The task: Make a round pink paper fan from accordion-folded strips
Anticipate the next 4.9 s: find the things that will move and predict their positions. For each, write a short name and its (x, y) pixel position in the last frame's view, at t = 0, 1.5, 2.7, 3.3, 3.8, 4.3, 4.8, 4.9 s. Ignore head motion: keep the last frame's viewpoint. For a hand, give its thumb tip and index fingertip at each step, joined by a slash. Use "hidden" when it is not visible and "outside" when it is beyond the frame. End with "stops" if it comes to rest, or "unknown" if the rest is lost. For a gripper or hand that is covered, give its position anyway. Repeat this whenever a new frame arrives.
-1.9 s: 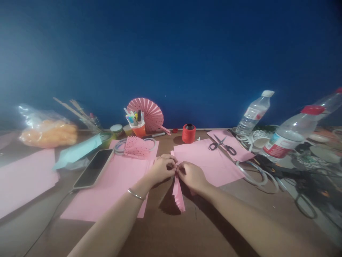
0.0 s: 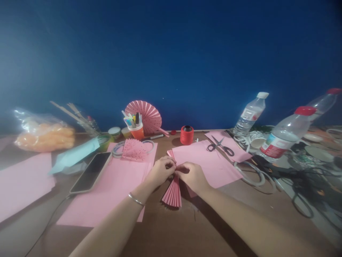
right hand: (177, 171)/(176, 170) (179, 171)/(180, 171) (181, 169)/(185, 172) (182, 171)/(184, 176) (183, 171)/(184, 176) (183, 170)/(185, 176) (188, 183)/(187, 182) (188, 184)/(187, 182)

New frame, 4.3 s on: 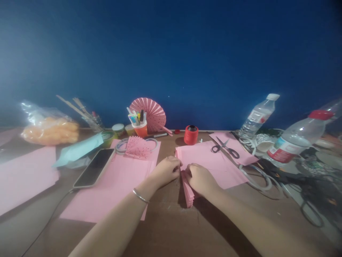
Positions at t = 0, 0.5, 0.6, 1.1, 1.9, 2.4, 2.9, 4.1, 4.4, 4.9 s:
accordion-folded pink paper strip: (185, 181) (184, 181) (184, 181) (184, 179) (185, 178) (185, 176) (184, 174) (182, 168) stops
left hand: (177, 171)/(181, 172) (177, 171)/(180, 173) (177, 171)/(180, 173) (175, 170)/(181, 171) (174, 166)/(178, 166) (176, 169)/(176, 171) (180, 172)/(184, 170) (183, 168)/(180, 164) (180, 166)/(180, 163) (181, 165)/(182, 163)
right hand: (187, 170)/(189, 176) (191, 183)/(190, 182) (191, 184)/(190, 182) (190, 176)/(189, 177) (188, 170)/(190, 176) (187, 172)/(188, 176) (188, 171)/(186, 173) (189, 167)/(185, 168) (189, 166)/(188, 168) (187, 166)/(189, 167)

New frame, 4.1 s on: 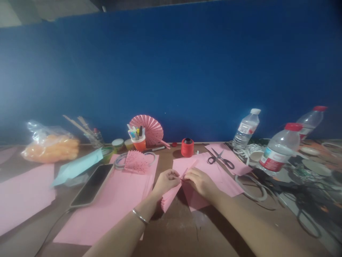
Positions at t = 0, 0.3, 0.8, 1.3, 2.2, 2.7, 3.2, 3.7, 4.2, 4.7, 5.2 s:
accordion-folded pink paper strip: (180, 181) (179, 182) (181, 180) (179, 179) (180, 183) (182, 188) (180, 190) (179, 190) (180, 191) (183, 187) (183, 186)
left hand: (181, 181)/(179, 177) (178, 179)/(178, 176) (179, 178)/(180, 176) (177, 178)/(178, 175) (179, 181)/(182, 178) (182, 182)/(185, 183) (180, 184)/(184, 186) (180, 182)/(182, 181) (179, 183)/(183, 184) (179, 181)/(181, 183) (178, 179)/(179, 181)
right hand: (186, 180)/(183, 181) (187, 179)/(186, 181) (185, 178)/(187, 180) (186, 179)/(186, 178) (187, 178)/(186, 181) (187, 177)/(186, 181) (190, 174)/(190, 177) (189, 183)/(180, 182) (183, 200)/(183, 203) (184, 197)/(188, 197) (186, 199)/(189, 197)

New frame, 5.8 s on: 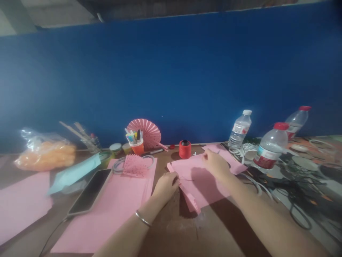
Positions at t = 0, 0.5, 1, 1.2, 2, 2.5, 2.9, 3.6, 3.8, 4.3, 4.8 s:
black-handled scissors: (216, 158) (219, 159) (221, 159) (209, 178) (194, 184) (191, 183) (189, 183) (188, 183) (192, 177) (201, 158) (211, 158)
left hand: (178, 181)/(177, 183) (177, 182)/(178, 183) (178, 181)/(178, 183) (178, 181)/(178, 183) (177, 181)/(178, 182) (177, 180)/(178, 182) (177, 180)/(178, 182) (177, 178)/(177, 181) (171, 170)/(171, 172) (129, 159)/(129, 162) (176, 182)/(177, 173)

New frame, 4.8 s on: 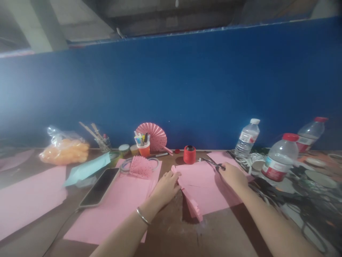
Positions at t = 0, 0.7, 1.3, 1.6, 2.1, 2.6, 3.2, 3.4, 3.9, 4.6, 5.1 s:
accordion-folded pink paper strip: (185, 191) (187, 183) (191, 176) (187, 176) (190, 173) (195, 175) (196, 176) (197, 178) (194, 180) (189, 177) (189, 177)
left hand: (179, 185)/(181, 177) (182, 185)/(182, 185) (185, 185)/(187, 186) (182, 186)/(185, 186) (186, 182)/(184, 182) (184, 182)/(185, 184) (187, 187)/(188, 186) (186, 187)/(187, 190) (183, 191)/(183, 197) (187, 183)/(185, 183) (187, 184)/(185, 183)
right hand: (222, 167)/(222, 168) (191, 189)/(186, 185) (190, 178)/(191, 185) (187, 181)/(186, 183) (188, 180)/(192, 180) (188, 182)/(187, 180) (192, 182)/(190, 182) (193, 183)/(190, 179) (193, 179)/(191, 173) (191, 174)/(192, 177) (192, 173)/(193, 177)

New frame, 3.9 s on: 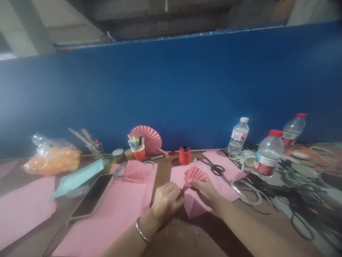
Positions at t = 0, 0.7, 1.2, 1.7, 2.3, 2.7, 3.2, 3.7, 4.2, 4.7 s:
left hand: (179, 193)/(179, 199) (183, 185)/(182, 184) (183, 186)/(181, 185) (185, 192)/(184, 190) (184, 188)/(183, 188) (183, 186)/(184, 192) (182, 187)/(182, 199) (182, 185)/(185, 188) (183, 187)/(183, 194) (182, 188)/(186, 194)
right hand: (188, 180)/(186, 174) (186, 176)/(187, 178) (187, 174)/(189, 178) (186, 177)/(186, 178) (183, 182)/(182, 178) (186, 179)/(188, 181) (187, 178)/(189, 181) (187, 182)/(187, 180) (185, 183)/(186, 183) (184, 185)/(184, 184)

